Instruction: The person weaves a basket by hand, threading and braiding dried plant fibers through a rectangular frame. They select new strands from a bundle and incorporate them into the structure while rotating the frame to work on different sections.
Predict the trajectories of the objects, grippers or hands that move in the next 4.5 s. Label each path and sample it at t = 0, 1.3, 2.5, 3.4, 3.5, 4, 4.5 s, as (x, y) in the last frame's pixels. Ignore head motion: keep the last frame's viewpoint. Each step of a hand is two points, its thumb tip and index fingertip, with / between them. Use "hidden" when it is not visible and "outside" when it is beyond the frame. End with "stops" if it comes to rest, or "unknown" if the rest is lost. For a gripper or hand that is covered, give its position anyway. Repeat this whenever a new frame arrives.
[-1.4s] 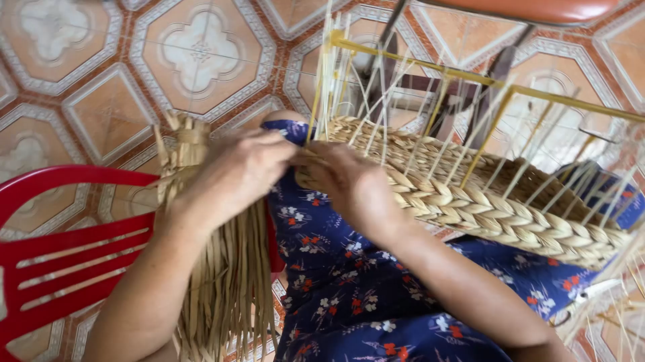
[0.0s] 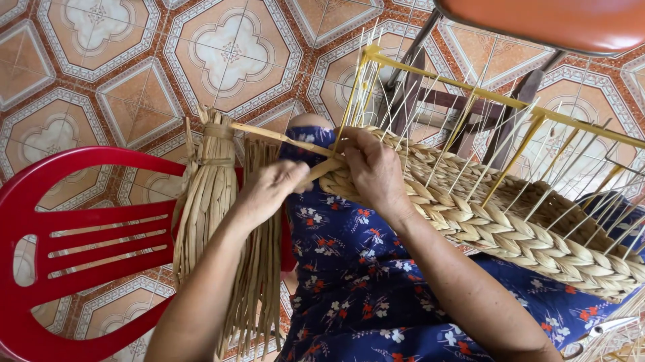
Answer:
woven basket on yellow frame: (484, 196) (490, 167) (516, 211) (510, 205) (511, 205) (526, 212) (509, 212)
dried fiber strand with blunt end: (282, 139) (372, 177) (351, 250) (318, 217) (288, 243) (287, 226) (313, 238)
left hand: (301, 167)/(305, 182) (362, 110)/(357, 74) (520, 272)/(530, 275) (554, 292)/(563, 275) (535, 298)/(541, 284) (569, 308)/(589, 292) outside/(634, 334)
right hand: (351, 145)/(341, 132) outside (620, 317)/(642, 300) (606, 312)/(605, 298) (620, 298)/(626, 294) (618, 334)/(628, 310) (616, 299)/(621, 290)

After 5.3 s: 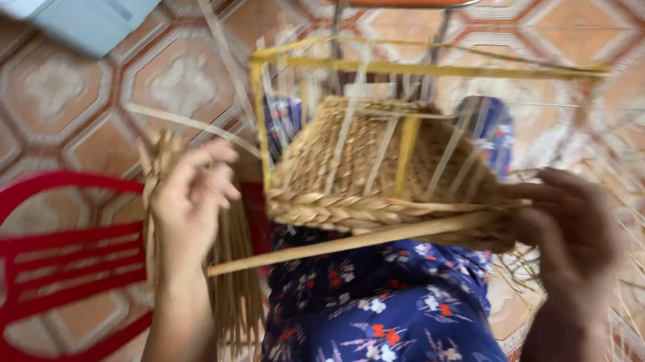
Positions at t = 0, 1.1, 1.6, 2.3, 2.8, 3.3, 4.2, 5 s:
woven basket on yellow frame: (383, 161) hidden (422, 149) (432, 128) (419, 143) (410, 144) stops
dried fiber strand with blunt end: (353, 242) (374, 230) (374, 230) (328, 216) (294, 206) (299, 206) (339, 59) (317, 147)
long tapered dried fiber strand: hidden (164, 143) (356, 252) (346, 169) (306, 293) (325, 287) (371, 254) (444, 235)
left hand: (225, 167)/(226, 150) (158, 181)/(170, 175) (334, 252)/(348, 232) (495, 227)/(483, 204) (496, 216)/(491, 207) (484, 217)/(473, 207) (446, 183)/(461, 192) (446, 188)/(436, 184)

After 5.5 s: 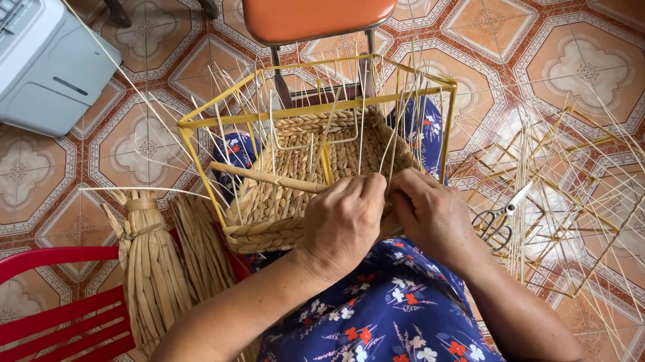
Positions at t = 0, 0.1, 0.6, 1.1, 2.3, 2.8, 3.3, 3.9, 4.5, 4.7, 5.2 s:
woven basket on yellow frame: (317, 166) (316, 166) (314, 163) (316, 157) (314, 152) (313, 156) (317, 164) (321, 165) (316, 154) (320, 163) (318, 167)
dried fiber strand with blunt end: (277, 180) (275, 180) (264, 189) (227, 196) (236, 239) (227, 250) (220, 260) (200, 266) (366, 96) (242, 170) (229, 254)
long tapered dried fiber strand: (373, 234) (373, 233) (375, 231) (343, 256) (256, 175) (279, 212) (338, 213) (343, 221) (304, 252) (283, 300) (242, 205)
left hand: (379, 184)/(375, 193) (380, 183)/(374, 192) (362, 184)/(357, 200) (351, 208)/(336, 200) (372, 231)/(356, 220) (352, 196)/(366, 157) (334, 226)/(318, 203) (311, 232)/(314, 223) (356, 187)/(352, 189) (355, 222)/(351, 209) (323, 223)/(323, 209)
right hand: (394, 194)/(397, 192) (394, 193)/(398, 191) (393, 190)/(392, 184) (390, 201)/(393, 184) (379, 197)/(383, 183) (386, 191)/(388, 178) (374, 202)/(373, 194) (367, 227)/(364, 192) (376, 192)/(375, 183) (362, 194)/(359, 188) (370, 189)/(368, 175)

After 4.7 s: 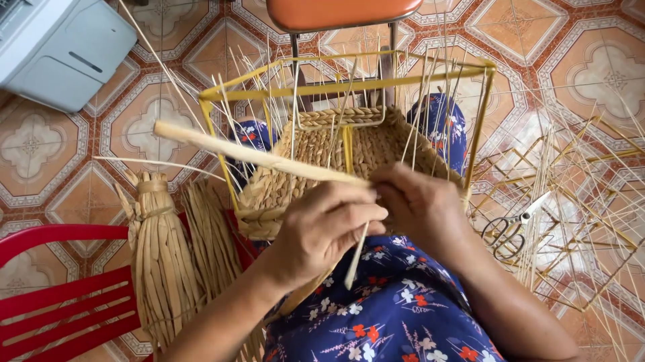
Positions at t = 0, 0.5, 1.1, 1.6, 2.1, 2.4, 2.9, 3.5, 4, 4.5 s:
woven basket on yellow frame: (343, 156) (339, 159) (349, 157) (349, 154) (355, 158) (345, 169) (349, 165) stops
dried fiber strand with blunt end: (262, 158) (245, 243) (240, 240) (276, 240) (310, 240) (310, 240) (308, 251) (259, 217) (369, 126) (281, 210)
long tapered dried fiber strand: (302, 292) (265, 193) (224, 84) (400, 80) (355, 166) (300, 222) (242, 235) hidden hidden (294, 259)
left hand: (378, 217)/(374, 204) (340, 217)/(342, 203) (356, 217)/(347, 212) (345, 175)/(337, 141) (271, 198)/(281, 199) (271, 246)/(268, 229) (249, 315)/(250, 304) (319, 277)/(309, 250) (341, 204)/(341, 200) (279, 221)/(274, 208)
right hand: (382, 190)/(380, 183) (393, 185)/(391, 171) (370, 185)/(381, 170) (357, 191)/(360, 181) (382, 189)/(379, 179) (464, 193)/(466, 191) (471, 185)/(471, 184) (340, 222)/(339, 200) (367, 197)/(365, 192) (338, 198)/(338, 192)

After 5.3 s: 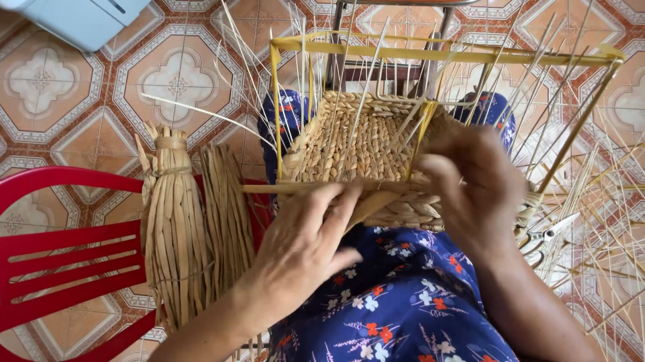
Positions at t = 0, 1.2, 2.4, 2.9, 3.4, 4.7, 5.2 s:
woven basket on yellow frame: (408, 151) (420, 145) (417, 147) (416, 146) (416, 148) (414, 153) (420, 152)
dried fiber strand with blunt end: (302, 188) hidden (325, 141) hidden hidden hidden (315, 186)
long tapered dried fiber strand: (368, 208) (319, 269) (209, 191) (179, 294) (182, 292) (197, 174) (191, 202)
left hand: (337, 212)/(338, 180) (340, 212)/(352, 188) (340, 185)/(333, 178) (335, 213)/(329, 185) (318, 218)/(308, 176) (301, 196)/(272, 157) (299, 201)/(295, 181)
right hand: (420, 162)/(430, 152) (382, 172)/(383, 164) (360, 177)/(362, 166) (350, 181)/(355, 173) (352, 176)/(357, 162) (330, 179)/(326, 170) (330, 179)/(331, 167)

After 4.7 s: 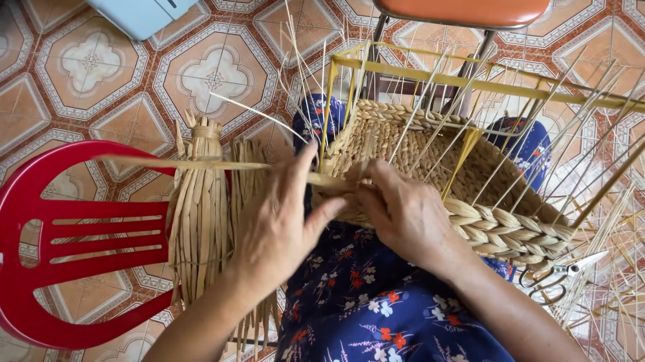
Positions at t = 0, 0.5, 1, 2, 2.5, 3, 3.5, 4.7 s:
woven basket on yellow frame: (448, 171) (456, 170) (451, 177) (417, 172) (426, 173) (415, 169) (407, 171) (421, 169)
dried fiber strand with blunt end: hidden (348, 190) (346, 164) (326, 189) (326, 189) (326, 189) (326, 189) (327, 182)
long tapered dried fiber strand: (232, 166) (221, 192) (324, 205) (289, 238) (289, 238) (289, 238) (289, 238) (291, 226)
dried fiber strand: hidden hidden hidden hidden hidden (211, 231) (178, 209) (227, 175)
left hand: (335, 198)/(312, 158) (328, 203)/(328, 183) (337, 180)/(340, 169) (227, 190)/(228, 184) (241, 202)/(236, 202) (201, 205)/(210, 201) (161, 193)/(173, 173) (241, 163)/(248, 162)
right hand: (362, 186)/(359, 176) (365, 185)/(368, 174) (358, 178)/(357, 173) (521, 194)/(506, 201) (538, 204)/(522, 219) (497, 198)/(486, 202) (414, 205)/(402, 193) (353, 198)/(350, 185)

